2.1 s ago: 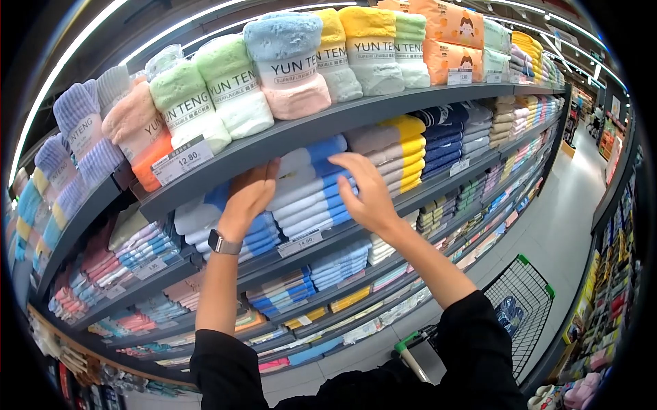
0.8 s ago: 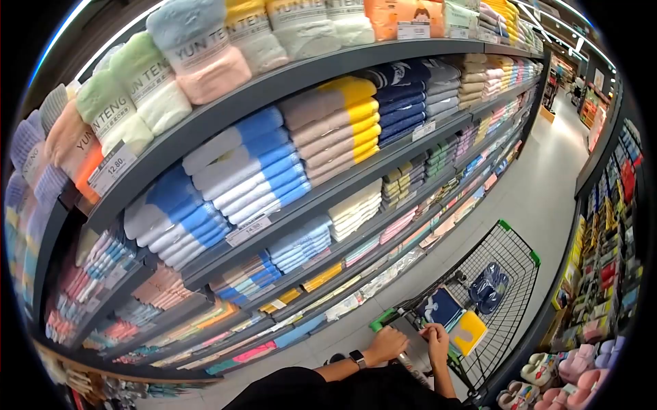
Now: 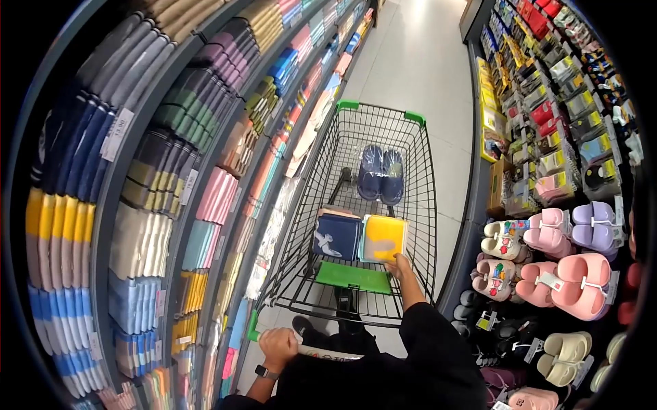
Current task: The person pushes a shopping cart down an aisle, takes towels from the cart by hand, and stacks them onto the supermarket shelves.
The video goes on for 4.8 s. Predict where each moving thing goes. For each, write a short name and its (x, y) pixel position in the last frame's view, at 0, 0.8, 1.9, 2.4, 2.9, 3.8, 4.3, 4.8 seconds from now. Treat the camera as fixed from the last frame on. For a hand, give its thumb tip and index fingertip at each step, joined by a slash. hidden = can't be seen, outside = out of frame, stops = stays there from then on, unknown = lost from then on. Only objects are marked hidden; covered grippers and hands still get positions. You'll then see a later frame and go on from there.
wire shopping cart with green trim: (368, 210) (359, 196) (352, 207) (305, 182) stops
yellow and grey towel: (385, 239) (381, 238) (406, 201) (292, 252) (264, 236) (272, 218) (297, 225) (285, 233)
left hand: (292, 334)/(290, 337) (286, 333)/(286, 335) (295, 318)/(294, 319) (206, 262)/(233, 251) (190, 274)/(199, 251) (201, 245)/(208, 228) (276, 338)/(247, 295) (218, 279)/(204, 260)
right hand: (393, 253)/(391, 256) (386, 242)/(379, 244) (406, 223)/(407, 216) (287, 316)/(293, 289) (242, 271)/(246, 248) (249, 209)/(254, 200) (244, 211)/(217, 218) (219, 221)/(190, 241)

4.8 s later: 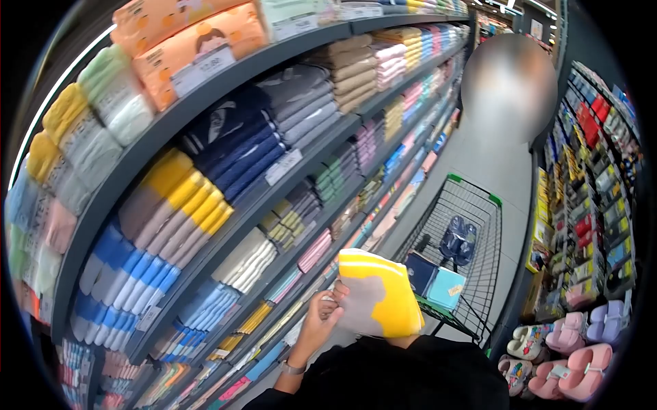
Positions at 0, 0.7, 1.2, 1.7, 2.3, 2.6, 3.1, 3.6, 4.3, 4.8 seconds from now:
yellow and grey towel: (378, 295) (361, 309) (317, 298) (309, 303) (253, 293) (171, 228) (159, 204) (159, 195) (159, 204) (143, 193)
left hand: (342, 312)/(333, 294) (340, 313)/(328, 290) (293, 305)/(286, 292) (282, 309)/(267, 296) (223, 298)/(213, 278) (124, 228)/(133, 217) (109, 221)/(112, 214) (120, 242)/(111, 221) (169, 224)/(159, 210) (165, 210)/(157, 205)
right hand: (367, 271)/(338, 277) (368, 274)/(338, 282) (358, 279)/(342, 277) (332, 306)/(331, 282) (284, 283)/(280, 260) (185, 195)/(185, 186) (161, 148)/(162, 152) (165, 140)/(163, 148) (150, 144)/(151, 154) (138, 139)/(142, 138)

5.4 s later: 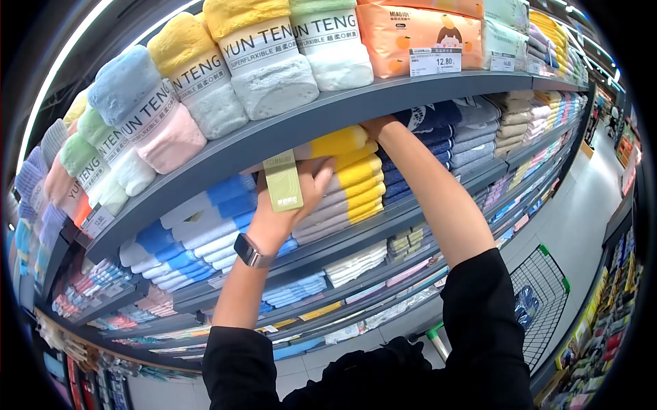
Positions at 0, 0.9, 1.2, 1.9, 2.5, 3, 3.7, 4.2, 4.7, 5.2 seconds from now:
yellow and grey towel: (313, 148) (306, 149) (309, 149) (306, 147) (309, 148) (315, 144) (297, 154) (293, 155) (308, 147) (311, 148)
left hand: (331, 166)/(321, 153) (327, 174)/(317, 166) (289, 188)/(277, 174) (273, 168)/(261, 153) (313, 172)/(319, 153) (300, 161)/(301, 143) (285, 167)/(264, 152) (289, 160)/(272, 150) (273, 170)/(263, 155) (284, 170)/(273, 159)
right hand: (326, 92)/(326, 88) (342, 132)/(333, 120) (340, 150)/(335, 128) (316, 138)/(315, 124) (322, 128)/(322, 119) (323, 124)/(320, 116) (308, 151)/(312, 134) (305, 155)/(312, 134) (347, 143)/(346, 119) (349, 145)/(352, 127)

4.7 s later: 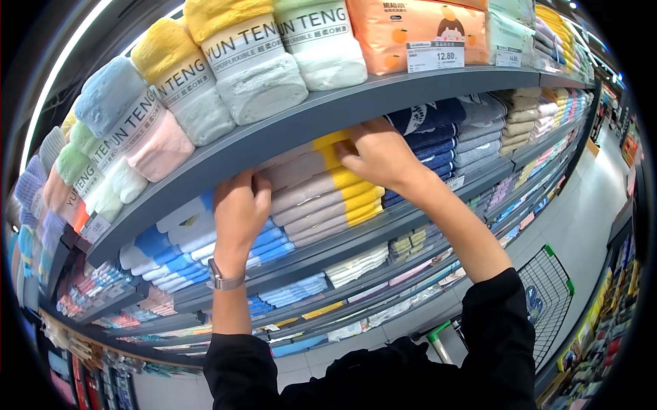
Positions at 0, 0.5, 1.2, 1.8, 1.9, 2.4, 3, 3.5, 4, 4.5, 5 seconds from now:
wire shopping cart with green trim: (536, 307) (536, 307) (536, 307) (536, 307) (536, 307) (536, 307) (536, 307) (523, 324) (553, 336) (572, 300) (550, 292)
yellow and grey towel: (301, 150) (304, 151) (313, 135) stops
left hand: (265, 174)/(255, 159) (276, 174)/(265, 163) (268, 188)/(257, 163) (371, 354)/(375, 348) (373, 357)/(377, 351) (386, 365)/(389, 359) (426, 356)/(430, 350) (436, 363)/(448, 352) (447, 366)/(450, 363) (452, 365)/(457, 361) (448, 366)/(455, 360)
right hand: (342, 145)/(340, 119) (344, 147)/(347, 128) (371, 174)/(373, 141) (334, 365)/(324, 355) (332, 370)/(323, 363) (356, 369)/(346, 361) (433, 334)/(428, 332) (446, 371)/(453, 361) (453, 374)/(459, 365) (504, 341)/(499, 342) (478, 344)/(477, 349)

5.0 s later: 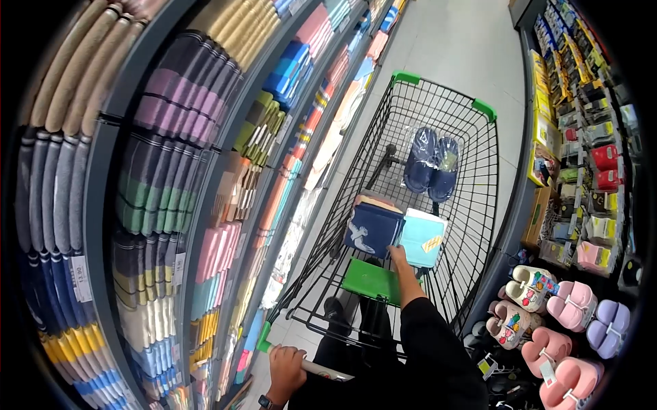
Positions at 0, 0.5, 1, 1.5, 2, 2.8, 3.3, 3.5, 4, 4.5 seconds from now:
wire shopping cart with green trim: (409, 200) (407, 196) (397, 209) (370, 308) outside stops
navy towel with white bird: (373, 230) (372, 230) (378, 225) (362, 219) (203, 379) (155, 382) (123, 365) (129, 367) (172, 388) (184, 397)
left hand: (299, 365)/(304, 354) (299, 364)/(304, 351) (301, 362)/(304, 351) (300, 356)/(305, 348) (181, 383)/(178, 357) (134, 389)/(120, 372) (96, 371)/(87, 350) (102, 373)/(91, 349) (153, 386)/(142, 365) (168, 393)/(159, 375)
right hand: (386, 246)/(394, 246) (380, 240)/(385, 248) (395, 228)/(395, 229) (405, 244)/(394, 221) (235, 391)/(228, 359) (170, 387)/(167, 363) (129, 368)/(126, 344) (137, 367)/(134, 341) unknown

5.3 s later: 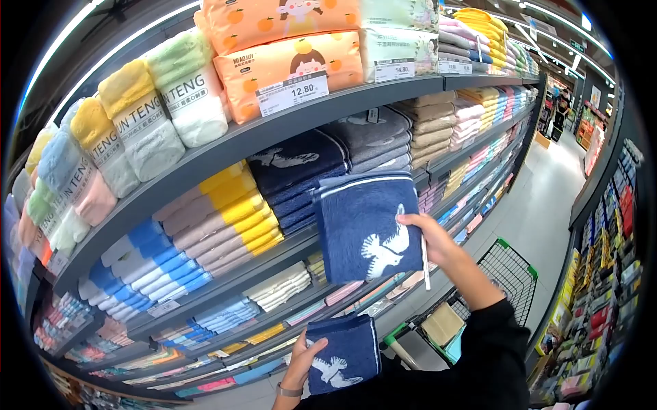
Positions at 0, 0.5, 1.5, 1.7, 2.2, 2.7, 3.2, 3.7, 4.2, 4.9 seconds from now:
navy towel with white bird: (370, 228) (380, 202) (293, 145) (286, 149) (284, 147) (291, 146) (290, 148) (289, 149) stops
right hand: (400, 217)/(393, 218) (411, 217)/(396, 201) (301, 126)/(289, 122) (295, 127)/(281, 125) (308, 113)/(282, 114) (354, 107)/(309, 125) (327, 92)/(313, 103) (317, 100)/(310, 104) (304, 136)/(304, 115) (298, 145)/(298, 128)

